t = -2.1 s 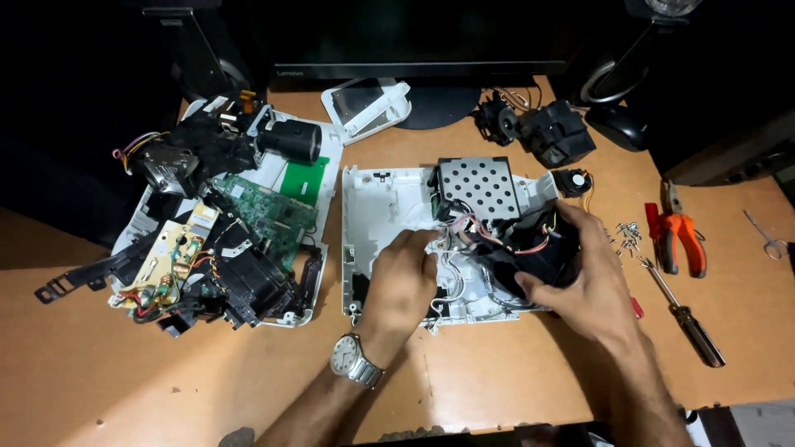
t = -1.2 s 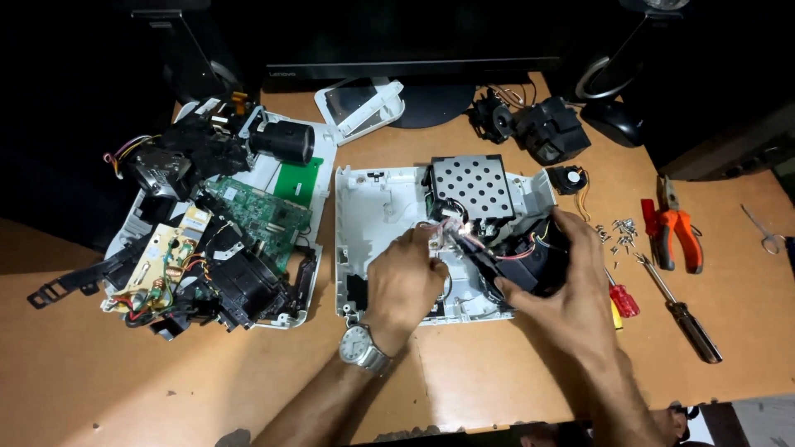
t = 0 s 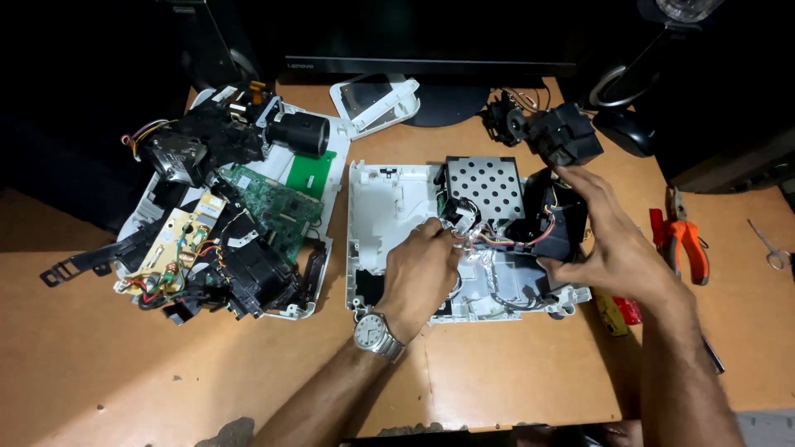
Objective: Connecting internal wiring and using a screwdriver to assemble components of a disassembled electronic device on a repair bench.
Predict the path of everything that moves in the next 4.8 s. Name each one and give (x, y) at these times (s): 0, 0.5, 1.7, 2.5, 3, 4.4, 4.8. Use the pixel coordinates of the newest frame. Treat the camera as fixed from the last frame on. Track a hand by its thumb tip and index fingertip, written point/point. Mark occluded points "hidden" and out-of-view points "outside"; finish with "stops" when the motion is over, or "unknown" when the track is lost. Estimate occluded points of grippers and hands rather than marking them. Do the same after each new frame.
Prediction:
black module with wires: (547, 226) (546, 223) (547, 222) (548, 202) (549, 194) (545, 207) (546, 205)
left hand: (453, 251)/(456, 247) (455, 250)/(447, 253) (456, 262)/(457, 263) (474, 249)/(470, 246) (469, 252)/(470, 247) (454, 250)/(462, 245) (435, 252)/(459, 232)
right hand: (545, 271)/(558, 171) (554, 275)/(550, 177) (546, 277)/(548, 180) (555, 244)/(540, 144) (557, 236)/(549, 152) (544, 242)/(526, 170) (529, 237)/(528, 163)

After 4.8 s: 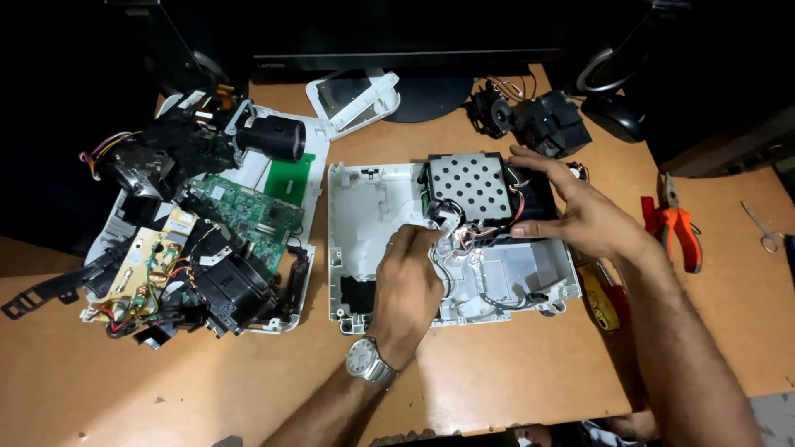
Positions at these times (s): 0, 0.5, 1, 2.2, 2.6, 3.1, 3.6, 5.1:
yellow-handled screwdriver: (591, 288) (591, 288) (591, 288) (591, 288) (591, 288) (591, 288) (595, 278) (639, 202)
white wire bundle: (441, 255) (452, 252) (457, 246) (468, 244) (466, 245) hidden hidden hidden
small silver screw: hidden hidden hidden hidden hidden (510, 258) hidden (466, 238)
left hand: (419, 256)/(442, 234) (437, 261)/(451, 253) (440, 264)/(446, 250) (455, 275)/(468, 255) (466, 275)/(475, 269) (510, 264)/(510, 253) (485, 259)/(491, 255) (449, 248)/(454, 241)
right hand: (515, 236)/(511, 159) (522, 217)/(551, 166) (636, 190)/(630, 186) (632, 264)/(624, 261) (631, 248)/(623, 251) (510, 260)/(511, 251) (592, 240)/(587, 237) (568, 216)/(536, 217)

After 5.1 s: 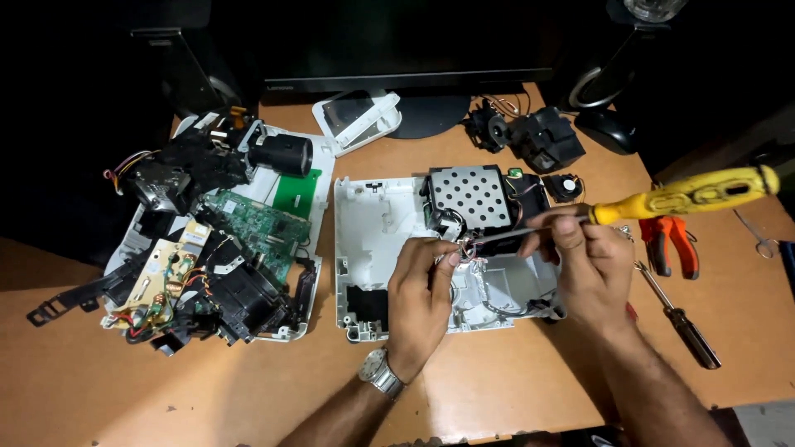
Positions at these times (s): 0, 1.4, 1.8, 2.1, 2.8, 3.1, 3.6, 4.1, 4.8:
yellow-handled screwdriver: (627, 209) (624, 201) (610, 209) (628, 197) (591, 185) (546, 185) (526, 186) (516, 191) (510, 206)
left hand: (449, 254)/(454, 248) (449, 252)/(457, 247) (447, 249)/(454, 246) (452, 253)/(462, 237) (451, 252)/(464, 242) (445, 246)/(453, 237) (442, 245)/(448, 235) (446, 245)/(449, 235) (512, 221)/(497, 200)
right hand: (560, 221)/(530, 224) (561, 208)/(527, 223) (542, 218)/(514, 231) (556, 209)/(527, 222) (532, 203)/(517, 220) (503, 203)/(496, 226) (494, 210)/(490, 233) (479, 221)/(485, 234) (485, 223)/(507, 249)

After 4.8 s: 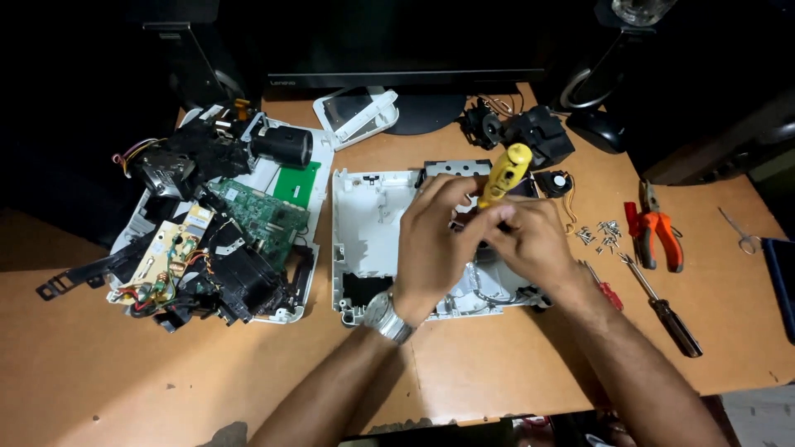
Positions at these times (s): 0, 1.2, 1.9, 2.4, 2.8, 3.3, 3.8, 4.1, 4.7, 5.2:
white projector base casing: (437, 243) (437, 243) (437, 243) (437, 243) (437, 243) (437, 243) (437, 243) (437, 243) (443, 244) (464, 242)
yellow-handled screwdriver: (497, 186) (483, 180) (486, 171) (493, 176) (499, 174) (508, 167) (716, 194) (741, 217) (590, 227) (614, 272)
left hand: (500, 204)/(487, 185) (477, 213)/(485, 218) (466, 214)/(469, 224) (473, 215)/(482, 226) (457, 211)/(472, 215) (446, 205)/(463, 200) (459, 218)/(481, 205) (449, 212)/(464, 195) (381, 220)/(352, 188) (403, 166)/(385, 136)
right hand: (477, 211)/(498, 236) (492, 201)/(484, 173) (476, 197)/(501, 153) (476, 187)/(540, 161) (476, 194)/(525, 157) (475, 182)/(510, 138) (748, 145)/(792, 149) (767, 236)/(780, 231) (587, 262)/(601, 250) (587, 315)/(607, 302)

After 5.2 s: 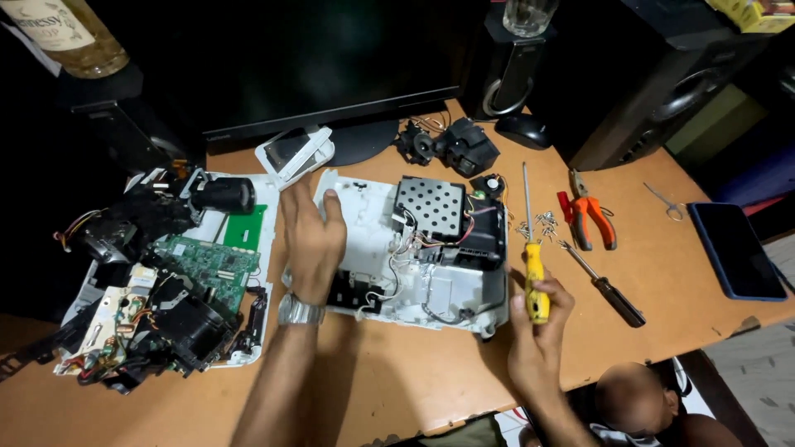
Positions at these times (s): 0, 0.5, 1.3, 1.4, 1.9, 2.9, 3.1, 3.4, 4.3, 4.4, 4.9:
white projector base casing: (404, 255) (397, 253) (389, 248) (388, 246) (384, 234) stops
yellow-handled screwdriver: (533, 258) (534, 268) (528, 243) (524, 254) (504, 272) (615, 220) (613, 219) (618, 218) (625, 226) (625, 225) (632, 226)
small silver screw: hidden hidden hidden hidden hidden (539, 212) (538, 212) (536, 203) (518, 207) (519, 208) (512, 203)
left hand: (327, 195)/(309, 170) (323, 192)/(312, 176) (321, 256)/(305, 237) (319, 244)/(304, 228) (312, 209)/(298, 200) (353, 244)/(337, 215) (353, 244)/(338, 215) (359, 247)/(348, 219) (523, 223)/(518, 209) (523, 218)/(519, 218) (504, 204)/(516, 205)
right hand: (516, 303)/(532, 287) (516, 315)/(532, 300) (512, 285)/(527, 267) (509, 297)/(522, 281) (506, 316)/(520, 294) (636, 209)/(637, 217) (634, 207)/(636, 214) (647, 211)/(653, 213) (669, 220)/(664, 219) (672, 221)/(667, 221) (694, 226)/(679, 223)

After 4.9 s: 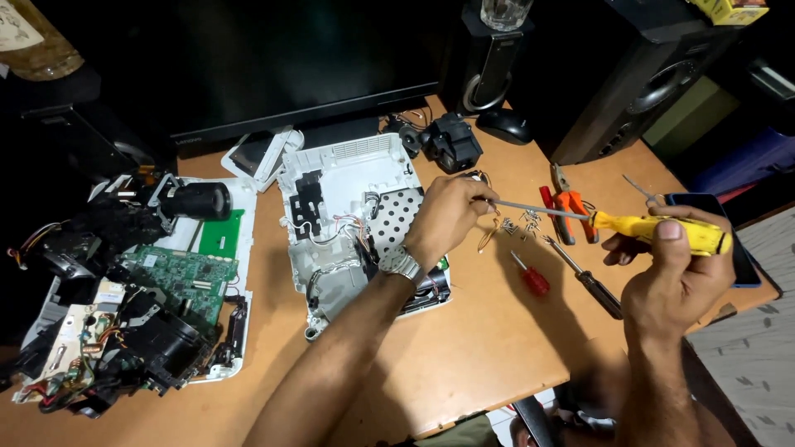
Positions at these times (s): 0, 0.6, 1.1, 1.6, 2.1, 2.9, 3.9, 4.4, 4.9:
yellow-handled screwdriver: (614, 222) (614, 225) (598, 180) (533, 197) (500, 200) (490, 202) (458, 201) (457, 209) (460, 201)
small silver screw: (494, 201) (490, 211) (481, 215) (469, 250) (452, 253) (450, 254) hidden hidden hidden
left hand: (487, 202)/(499, 202) (485, 213)/(493, 207) (480, 217)/(495, 194) (426, 268)/(419, 220) (410, 284)/(403, 251) (403, 284)/(398, 252) (399, 282)/(397, 258) (402, 283)/(400, 260) (373, 283)/(394, 257)
right hand: (673, 221)/(659, 218) (671, 218)/(658, 215) (615, 146)/(698, 113) (516, 183)/(556, 147) (477, 197)/(505, 162) (465, 203)/(489, 168) (440, 216)/(457, 193) (445, 204)/(477, 193) (459, 220)/(493, 192)

